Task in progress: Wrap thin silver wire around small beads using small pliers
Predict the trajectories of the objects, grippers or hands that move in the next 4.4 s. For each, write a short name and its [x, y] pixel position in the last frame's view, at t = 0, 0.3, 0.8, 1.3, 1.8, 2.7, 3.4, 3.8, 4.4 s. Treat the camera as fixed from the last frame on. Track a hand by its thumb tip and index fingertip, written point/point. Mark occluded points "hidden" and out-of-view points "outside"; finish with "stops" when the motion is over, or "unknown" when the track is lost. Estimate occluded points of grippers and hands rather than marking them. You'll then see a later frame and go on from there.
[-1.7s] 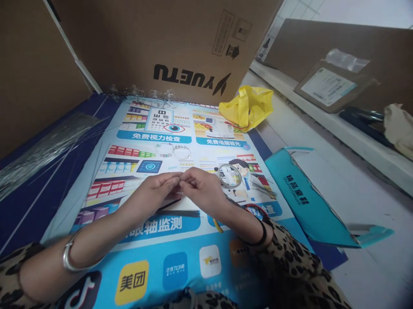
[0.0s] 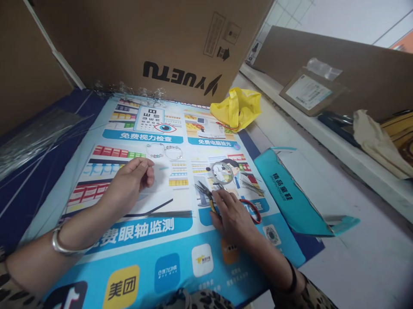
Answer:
yellow-handled pliers: [210, 197] [208, 209] [210, 215] [201, 215] [166, 186] [161, 185] [159, 186] [160, 189] [165, 188]
thin silver wire piece: [156, 164] [157, 165] [158, 166] [150, 171] [164, 173] [162, 180] [163, 179] [163, 178] [168, 182]
left hand: [151, 164]/[153, 166] [153, 165]/[154, 166] [153, 165]/[155, 167] [152, 163]/[155, 165] [157, 168]/[160, 170] [163, 173]/[162, 177] [165, 173]/[163, 178] [164, 170]/[162, 178] [168, 184]/[173, 186]
right hand: [214, 212]/[211, 194] [212, 217]/[203, 204] [211, 222]/[207, 213] [218, 201]/[200, 202] [188, 195]/[184, 180] [185, 187]/[176, 179] [185, 187]/[174, 181] [182, 193]/[175, 182] [183, 199]/[177, 189]

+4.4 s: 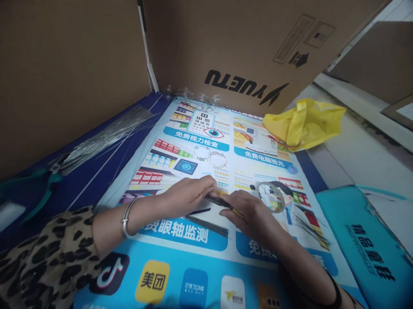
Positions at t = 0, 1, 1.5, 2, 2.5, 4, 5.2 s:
yellow-handled pliers: [221, 201] [227, 190] [229, 195] [227, 191] [212, 198] [212, 197] [216, 198]
thin silver wire piece: [212, 189] [215, 180] [215, 184] [211, 181] [210, 187] [213, 189] [212, 191]
left hand: [213, 192]/[217, 196] [212, 178]/[215, 178] [212, 180]/[216, 184] [210, 175]/[211, 182] [214, 182]/[215, 189] [214, 180]/[215, 187] [211, 192]/[218, 191]
right hand: [223, 213]/[217, 199] [230, 199]/[230, 186] [227, 203]/[225, 191] [228, 200]/[229, 185] [230, 202]/[218, 193] [226, 202]/[218, 193] [218, 208]/[218, 196]

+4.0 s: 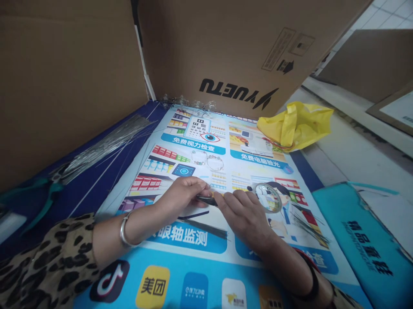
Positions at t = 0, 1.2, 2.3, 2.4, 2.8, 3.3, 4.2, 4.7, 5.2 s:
yellow-handled pliers: [209, 200] [213, 201] [227, 204] stops
thin silver wire piece: [210, 191] [209, 194] [203, 175] [203, 175] [202, 170] [175, 145] [213, 181] hidden hidden
left hand: [210, 182]/[211, 190] [208, 194]/[215, 193] [199, 172]/[198, 173] [198, 172]/[199, 174] [197, 167]/[199, 170] [172, 143]/[179, 145] [209, 183]/[212, 186] [212, 171]/[209, 173] [195, 150]/[194, 152]
right hand: [223, 204]/[215, 195] [215, 211]/[216, 199] [309, 211]/[309, 212] [306, 211]/[308, 208] [310, 207]/[311, 206] [208, 190]/[208, 189] [218, 188]/[212, 188] [216, 188]/[215, 190] [217, 183]/[216, 185]

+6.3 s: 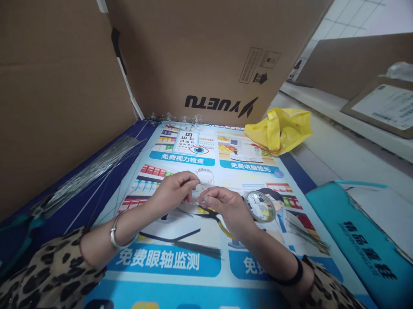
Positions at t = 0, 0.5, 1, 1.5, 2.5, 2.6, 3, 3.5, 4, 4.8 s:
yellow-handled pliers: [218, 220] [218, 220] [218, 220] [218, 220] [218, 220] [218, 220] [218, 220] [218, 220] [218, 220] [209, 204]
beaded silver wire ring: [198, 194] [196, 196] [202, 187] [207, 191] [209, 190] [209, 189] [208, 194] [210, 196] [198, 188] [187, 176]
left hand: [198, 183]/[198, 188] [196, 182]/[197, 187] [192, 179]/[189, 184] [197, 188]/[195, 193] [202, 186]/[201, 192] [204, 187]/[206, 194] [201, 191]/[203, 193] [205, 191]/[207, 201] [194, 177]/[194, 183] [183, 167]/[183, 171]
right hand: [206, 199]/[205, 200] [203, 202]/[201, 206] [219, 185]/[218, 186] [217, 184]/[216, 184] [219, 182]/[218, 183] [218, 183]/[218, 184] [217, 185]/[216, 186] [215, 187]/[216, 188] [216, 230]/[213, 201] [220, 210]/[215, 206]

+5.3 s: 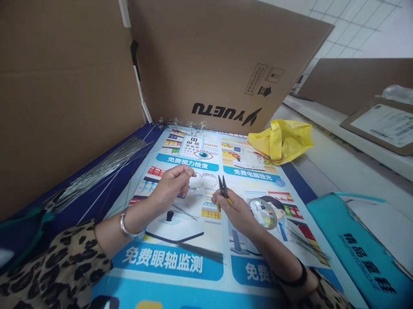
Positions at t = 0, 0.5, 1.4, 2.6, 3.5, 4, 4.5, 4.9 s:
yellow-handled pliers: [224, 191] [222, 192] [221, 197] [223, 197] [222, 200] stops
beaded silver wire ring: [196, 181] [204, 190] [207, 197] stops
left hand: [194, 175]/[193, 178] [203, 186]/[202, 192] [205, 192]/[203, 201] [204, 192]/[201, 200] [205, 194]/[201, 202] stops
right hand: [219, 196]/[216, 200] [222, 195]/[226, 191] [218, 200]/[227, 201] [219, 201]/[225, 206] stops

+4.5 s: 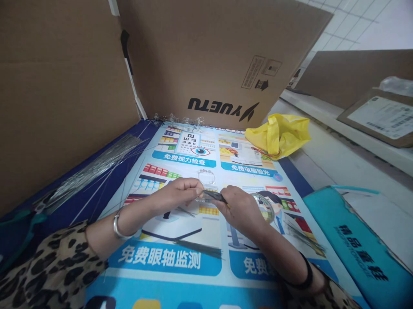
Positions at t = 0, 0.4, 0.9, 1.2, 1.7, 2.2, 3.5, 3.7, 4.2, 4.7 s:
yellow-handled pliers: [217, 197] [217, 196] [216, 198] [217, 195] [222, 191] [228, 189] [224, 190] [225, 190] [222, 192] [223, 193]
beaded silver wire ring: [203, 197] [203, 196] [203, 198] [203, 196] [204, 191] [208, 200] [208, 212] [208, 219] [206, 212] [207, 213]
left hand: [203, 191]/[199, 199] [203, 192]/[200, 200] [204, 194]/[200, 201] [202, 190]/[199, 197] [197, 180]/[194, 185] [203, 188]/[202, 195] [212, 198]/[206, 207] [216, 207]/[213, 210] [209, 199]/[205, 202] [209, 200]/[207, 204]
right hand: [214, 200]/[222, 200] [216, 199]/[224, 200] [215, 201]/[223, 200] [214, 199]/[222, 200] [210, 200]/[210, 196] [214, 196]/[216, 197] [215, 199]/[214, 199] [213, 198]/[214, 199] [212, 202]/[213, 204] [212, 201]/[213, 204]

